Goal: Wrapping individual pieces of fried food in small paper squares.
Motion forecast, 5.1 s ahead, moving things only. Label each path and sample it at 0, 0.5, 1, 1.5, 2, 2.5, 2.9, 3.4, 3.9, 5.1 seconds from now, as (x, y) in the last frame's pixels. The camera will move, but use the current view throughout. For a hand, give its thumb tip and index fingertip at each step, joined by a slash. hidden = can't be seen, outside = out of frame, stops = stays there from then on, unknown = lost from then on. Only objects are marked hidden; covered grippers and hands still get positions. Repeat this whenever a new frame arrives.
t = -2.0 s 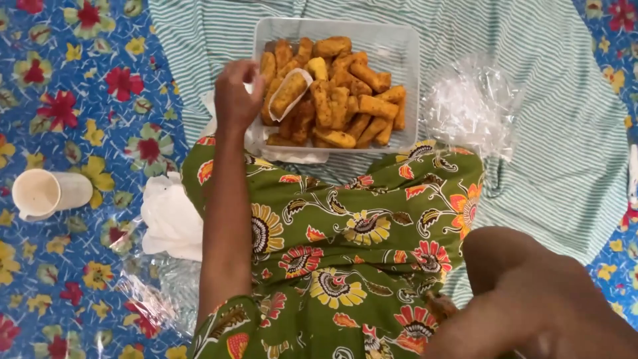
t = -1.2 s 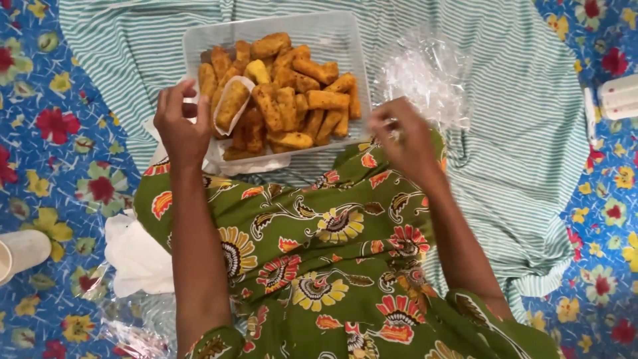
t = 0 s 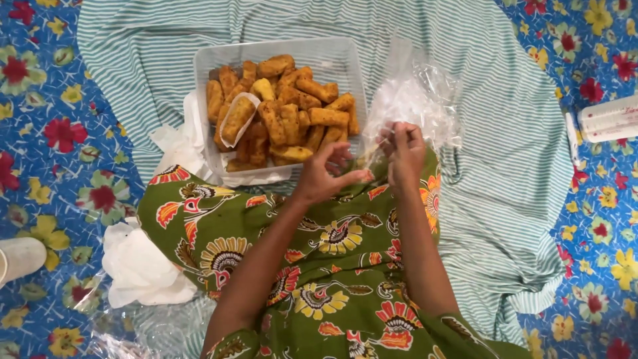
small clear plastic bag: (391, 115) (371, 167) (380, 160) (372, 162) (367, 170) (347, 155) (341, 146) (353, 144) stops
left hand: (361, 174)/(348, 146) (346, 173)/(347, 169) (345, 180)/(346, 175) (343, 173)/(341, 170) (341, 169)/(335, 169) (332, 161)/(330, 151) (318, 155)/(315, 148) (323, 163)/(332, 162) (326, 166)/(337, 157) (325, 164)/(333, 154)
right hand: (402, 122)/(401, 127) (412, 130)/(407, 137) (438, 121)/(447, 120) (422, 131)/(420, 127) (397, 133)/(400, 139) (343, 158)/(347, 156) (329, 192)/(346, 176) (389, 134)/(376, 121) (386, 137)/(371, 121) (391, 138)/(398, 127)

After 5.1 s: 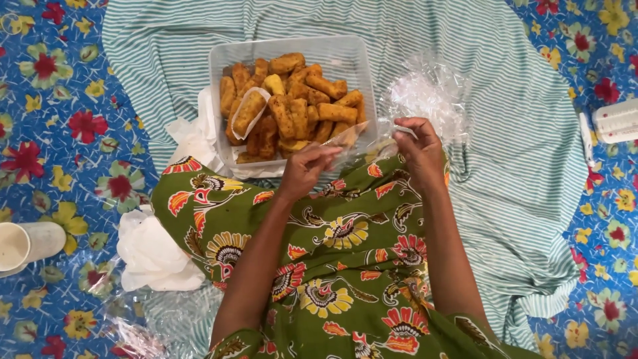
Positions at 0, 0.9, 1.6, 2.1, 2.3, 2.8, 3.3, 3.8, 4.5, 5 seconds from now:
fried roll in white paper liner: (249, 113) (249, 113) (249, 113) (249, 113) (255, 112) (256, 110) (251, 117) (324, 168) (343, 181) (359, 175)
small clear plastic bag: (363, 139) (370, 145) (354, 153) (375, 146) (376, 146) (377, 144) (384, 143) (384, 144) (388, 155) (393, 155)
left hand: (331, 159)/(338, 149) (331, 156)/(337, 143) (339, 164)/(340, 143) (265, 122)/(235, 99) (271, 132)/(236, 106) (262, 131)/(247, 114) (258, 134)/(243, 125) (322, 192)/(315, 163) (338, 201)/(336, 177) (355, 194)/(350, 170)
right hand: (398, 134)/(406, 123) (399, 150)/(403, 120) (382, 128)/(369, 116) (404, 124)/(391, 115) (405, 124)/(391, 116) (405, 124)/(391, 116) (418, 120)/(401, 111) (417, 124)/(398, 114) (420, 134)/(388, 120) (417, 141)/(369, 128)

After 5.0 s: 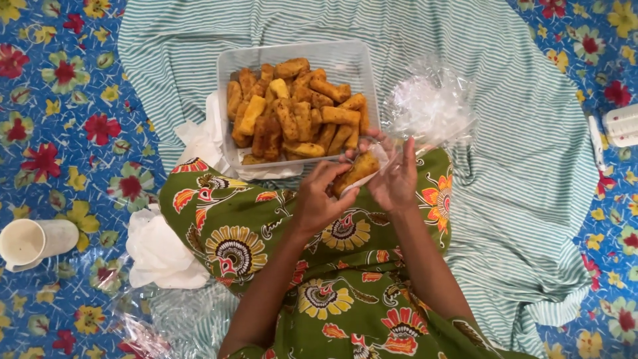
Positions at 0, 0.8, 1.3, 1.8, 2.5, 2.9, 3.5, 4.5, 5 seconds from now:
fried roll in white paper liner: (358, 171) (356, 169) (354, 167) (357, 167) (368, 158) (370, 157) (374, 144) (363, 144) (369, 151)
small clear plastic bag: (391, 152) (385, 151) (386, 150) (384, 147) (378, 150) (374, 154) (373, 146) (361, 148) (370, 158)
left hand: (355, 189)/(349, 165) (354, 186)/(350, 163) (356, 186)/(347, 163) (355, 186)/(348, 163) (362, 181)/(348, 156) (351, 181)/(347, 164) (351, 168)/(337, 154) (340, 167)/(338, 163) (331, 160)/(323, 152)
right hand: (414, 137)/(368, 125) (391, 139)/(373, 124) (386, 141)/(355, 141) (414, 136)/(386, 114) (393, 140)/(383, 123) (384, 144)/(374, 126) (357, 157)/(360, 137) (335, 174)/(344, 161) (365, 189)/(361, 173)

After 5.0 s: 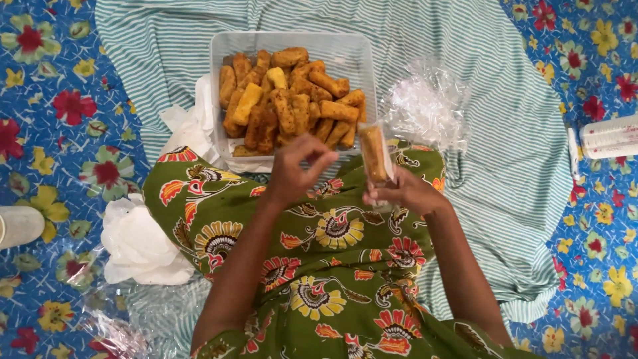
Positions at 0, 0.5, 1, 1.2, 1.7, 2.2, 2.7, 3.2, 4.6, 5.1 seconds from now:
fried roll in white paper liner: (376, 156) (355, 174) (347, 158) (345, 159) (345, 165) (344, 167) (346, 170) (354, 166) (346, 176) (346, 172)
small clear plastic bag: (377, 163) (357, 177) (350, 161) (348, 162) (348, 167) (347, 169) (349, 172) (356, 169) (350, 183) (348, 178)
left hand: (339, 164)/(330, 154) (344, 166)/(348, 151) (332, 151)/(330, 149) (331, 150)/(328, 150) (326, 149)/(320, 153) (327, 151)/(318, 157) (325, 154)/(322, 143) (337, 178)/(344, 136) (344, 185)/(346, 159) (338, 170)/(332, 149)
right hand: (370, 194)/(366, 177) (377, 204)/(354, 181) (371, 188)/(362, 156) (368, 180)/(367, 168) (373, 173)/(380, 179) (371, 172)/(382, 182) (373, 175)/(386, 183) (385, 173)/(394, 177) (347, 183)/(344, 152) (340, 199)/(340, 160)

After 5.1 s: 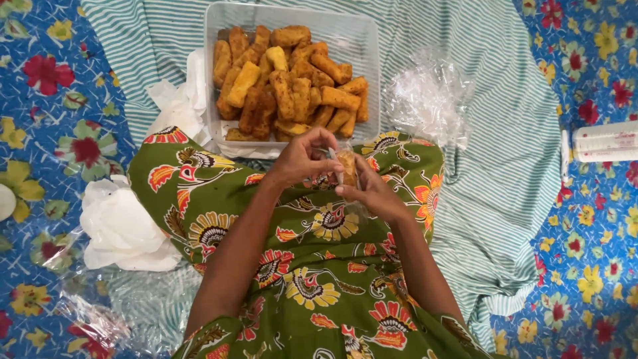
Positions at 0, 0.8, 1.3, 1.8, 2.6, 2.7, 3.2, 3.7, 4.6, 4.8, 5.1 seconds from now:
fried roll in white paper liner: (346, 169) (347, 168) (376, 140) (391, 131) (390, 133) (388, 133) (385, 133) (392, 131) stops
small clear plastic bag: (348, 176) (348, 175) (372, 147) (384, 136) (384, 136) (382, 137) (380, 137) (386, 136) stops
left hand: (339, 167)/(334, 144) (335, 153)/(330, 148) (326, 129)/(325, 132) (344, 162)/(345, 136) (358, 167)/(352, 138) (361, 167)/(354, 140) (361, 164)/(362, 151) (347, 157)/(350, 143) (344, 155)/(334, 147) (355, 164)/(339, 150) (352, 159)/(339, 154)
right hand: (338, 196)/(340, 156) (340, 192)/(339, 156) (386, 138)/(376, 122) (403, 134)/(394, 119) (393, 146)/(403, 121) (387, 148)/(401, 122) (381, 157)/(399, 119) (380, 153)/(403, 120) (371, 153)/(406, 120) stops

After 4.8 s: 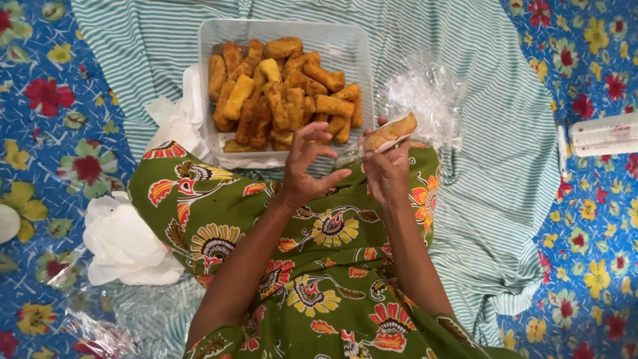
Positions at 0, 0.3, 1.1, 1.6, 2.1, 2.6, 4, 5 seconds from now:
fried roll in white paper liner: (391, 133) (389, 134) (376, 137) (378, 135) (388, 136) (385, 136) (378, 142) (376, 143)
small clear plastic bag: (385, 137) (383, 138) (372, 139) (374, 137) (383, 139) (380, 138) (374, 145) (372, 145)
left hand: (350, 169)/(335, 156) (348, 164)/(335, 160) (346, 154)/(349, 150) (347, 156)/(351, 156) (348, 169)/(345, 164) (343, 157)/(340, 165) (345, 159)/(341, 164) (348, 170)/(347, 170)
right hand: (367, 155)/(403, 124) (364, 156)/(402, 124) (350, 156)/(387, 128) (353, 156)/(385, 130) (359, 157)/(394, 135) (357, 155)/(393, 131) (350, 162)/(383, 139) (354, 167)/(379, 140)

